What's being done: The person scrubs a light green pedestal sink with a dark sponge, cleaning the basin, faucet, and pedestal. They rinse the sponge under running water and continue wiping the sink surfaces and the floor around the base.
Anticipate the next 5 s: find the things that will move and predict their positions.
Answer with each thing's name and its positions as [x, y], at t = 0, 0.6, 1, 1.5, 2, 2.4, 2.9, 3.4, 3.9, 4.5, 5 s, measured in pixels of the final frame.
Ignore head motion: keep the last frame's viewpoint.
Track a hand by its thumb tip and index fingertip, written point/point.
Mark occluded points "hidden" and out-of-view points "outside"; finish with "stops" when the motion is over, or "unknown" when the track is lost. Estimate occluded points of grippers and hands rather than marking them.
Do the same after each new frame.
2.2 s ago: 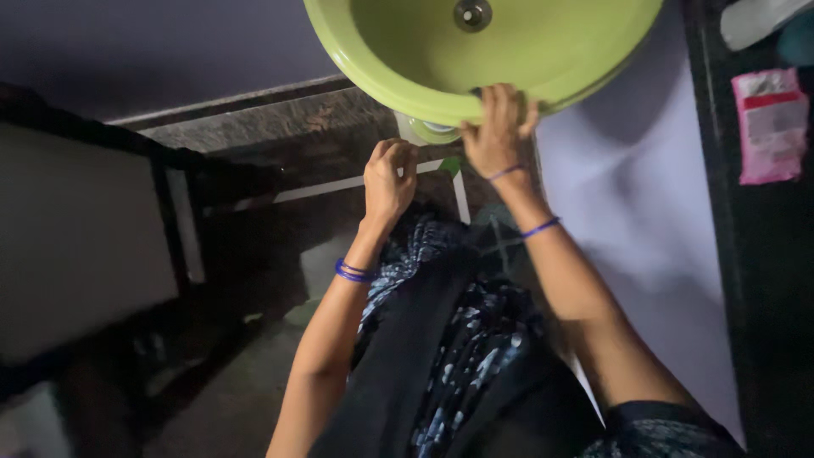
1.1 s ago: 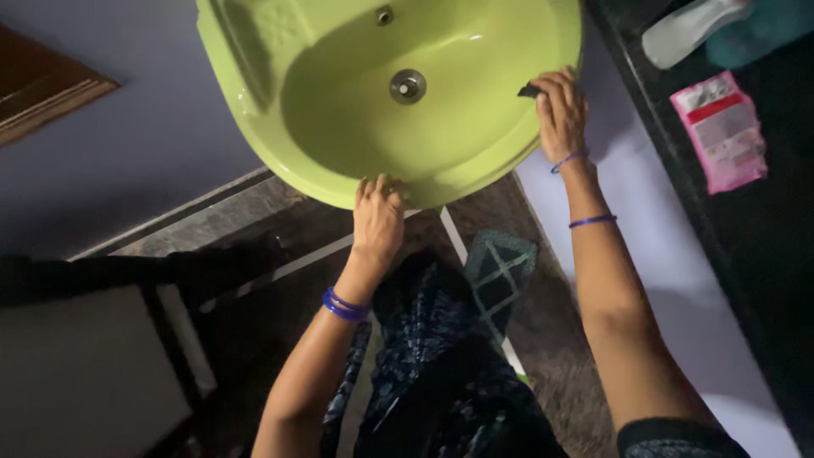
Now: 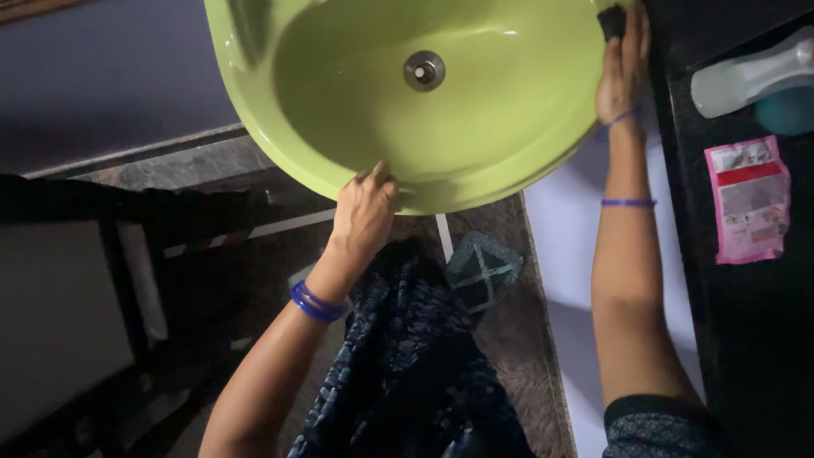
dark scrub sponge: [612, 22] [452, 172] [370, 154] [238, 94] [338, 137] [344, 128] [314, 109] [296, 23] [314, 93] [293, 31] [345, 128]
left hand: [388, 197]/[391, 193] [390, 209]/[386, 176] [343, 231]/[329, 210] [291, 263]/[278, 247] [325, 221]/[312, 201] [362, 163]/[345, 133] [311, 109]/[290, 94] [282, 16]/[283, 20] [295, 91]/[312, 73] [280, 34]/[288, 23] [333, 130]/[328, 110]
right hand: [614, 48]/[630, 11] [451, 190]/[462, 160] [373, 178]/[374, 142] [249, 128]/[241, 79] [347, 160]/[329, 121] [362, 142]/[344, 99] [348, 192]/[333, 119] [329, 178]/[338, 122] [339, 178]/[343, 117] [354, 166]/[356, 121] [350, 166]/[357, 116]

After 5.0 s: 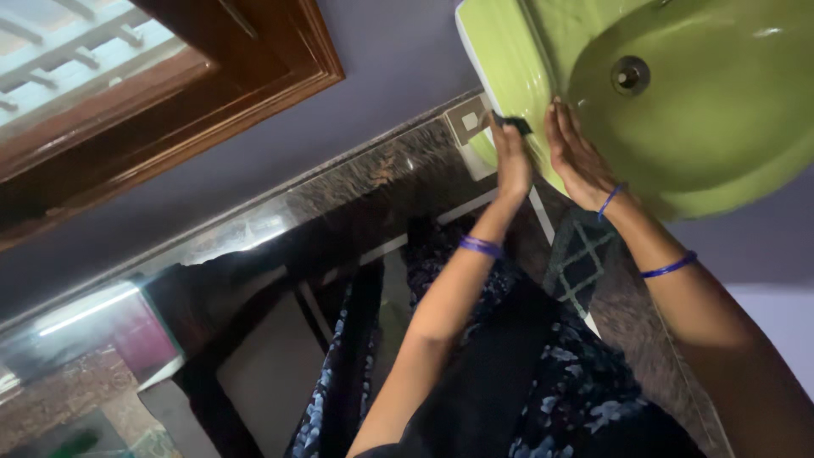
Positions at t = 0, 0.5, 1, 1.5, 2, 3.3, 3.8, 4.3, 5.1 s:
dark scrub sponge: [514, 125] [508, 127] [566, 141] [522, 96] [551, 104] [585, 131] [579, 126] [574, 121] [653, 150]
left hand: [510, 123]/[491, 110] [502, 127]/[498, 122] [570, 146]/[540, 139] [526, 106]/[507, 111] [552, 108]/[546, 120] [504, 139]/[506, 98] unknown
right hand: [552, 149]/[554, 104] [558, 152]/[552, 114] [625, 152]/[628, 119] [634, 132]/[623, 110] [596, 134]/[601, 95] [602, 149]/[584, 131] [645, 110]/[635, 85] [593, 128]/[586, 109] [671, 172]/[666, 154]

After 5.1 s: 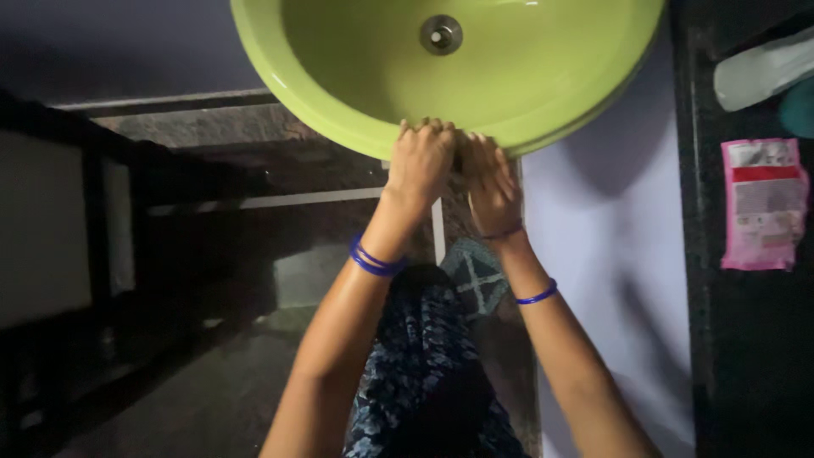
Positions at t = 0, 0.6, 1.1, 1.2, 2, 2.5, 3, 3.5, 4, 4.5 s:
dark scrub sponge: [460, 142] [567, 127] [547, 131] [579, 116] [620, 47] [629, 33] [638, 19] hidden hidden hidden
left hand: [443, 145]/[447, 134] [440, 155]/[437, 144] [441, 159]/[437, 147] [441, 161]/[438, 151] [444, 161]/[448, 159] [447, 165]/[449, 161] [449, 185]/[443, 185] [444, 173]/[432, 157] [464, 171]/[435, 158] [451, 156]/[441, 153]
right hand: [475, 164]/[469, 147] [575, 132]/[565, 109] [525, 153]/[554, 121] [549, 138]/[591, 108] [627, 31]/[618, 30] [632, 9]/[637, 11] [647, 6]/[626, 17] outside outside [629, 24]/[612, 24]

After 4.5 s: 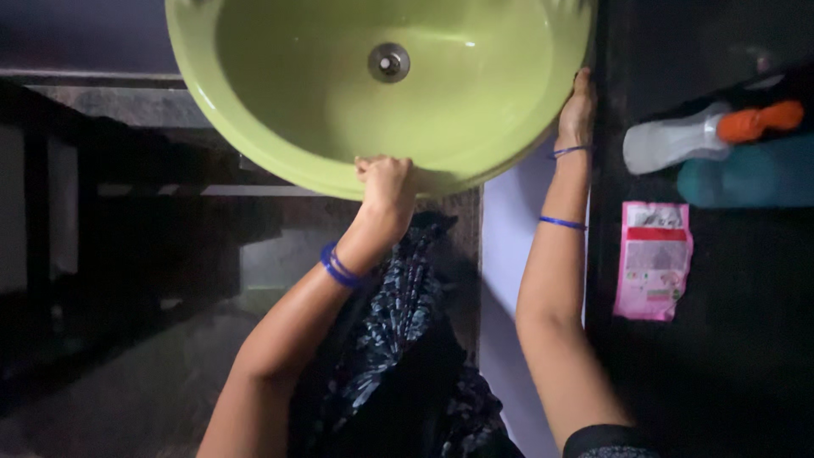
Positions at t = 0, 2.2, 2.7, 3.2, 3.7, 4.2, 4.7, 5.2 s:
dark scrub sponge: hidden hidden hidden hidden hidden hidden [438, 149] [375, 101]
right hand: [587, 68]/[574, 63] [424, 164]/[393, 135] [412, 163]/[385, 130] [391, 136]/[370, 108] [451, 162]/[431, 128] [482, 174]/[459, 129] [401, 162]/[452, 146] [372, 119]/[387, 100]

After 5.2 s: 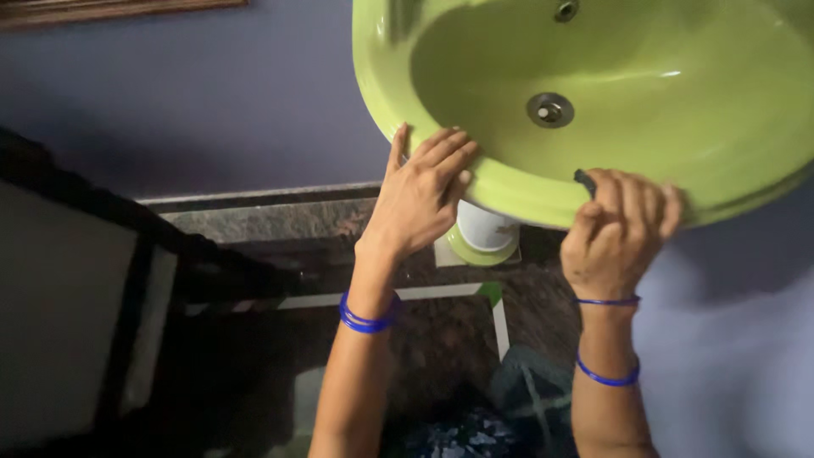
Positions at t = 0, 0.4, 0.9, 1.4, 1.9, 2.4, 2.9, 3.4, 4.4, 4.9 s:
dark scrub sponge: [586, 182] [608, 120] [646, 89] [683, 124] [635, 125] [734, 143] [487, 79] [428, 65] [401, 28] [390, 47]
left hand: [466, 175]/[475, 144] [455, 119]/[466, 98] [487, 63]/[499, 42] [492, 60]/[495, 47] [481, 59]/[490, 51] [485, 46]/[494, 42] [464, 15]/[484, 16] [443, 8]/[487, 14] outside outside
right hand: [600, 200]/[588, 182] [625, 146]/[616, 133] [628, 121]/[658, 79] [561, 161]/[657, 127] [538, 170]/[625, 112] [631, 180]/[761, 132] [466, 120]/[495, 79] [418, 122]/[434, 61] [401, 94]/[387, 43] [412, 100]/[379, 49]

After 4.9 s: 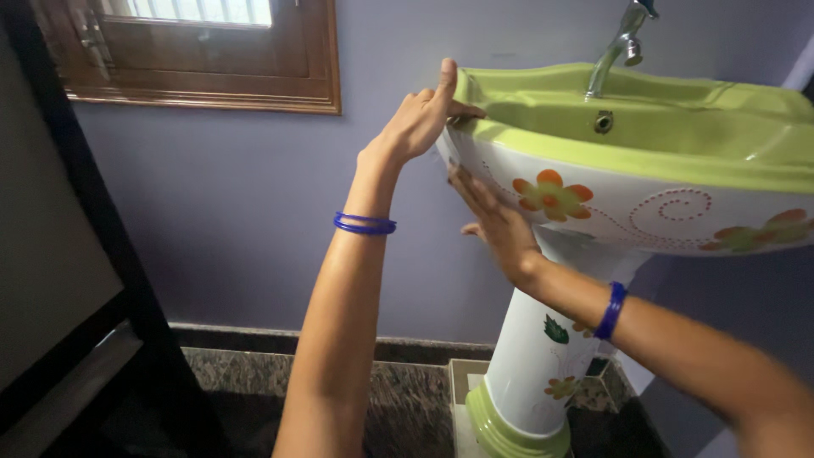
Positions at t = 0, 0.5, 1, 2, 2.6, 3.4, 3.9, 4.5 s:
dark scrub sponge: [454, 174] [447, 166] [441, 160] [451, 164] [494, 150] [508, 201] [765, 209] [589, 235]
left hand: [448, 64]/[478, 112] [430, 65]/[464, 107] [425, 69]/[465, 104] [428, 77]/[479, 107] [433, 73]/[486, 102] [425, 84]/[480, 107] [422, 86]/[473, 107] [512, 113]/[526, 122]
right hand: [463, 226]/[447, 169] [420, 165]/[428, 112] [466, 196]/[440, 166] [490, 188]/[456, 169] [510, 187]/[482, 151] [513, 250]/[502, 206] [642, 248]/[731, 209] [536, 256]/[601, 229]

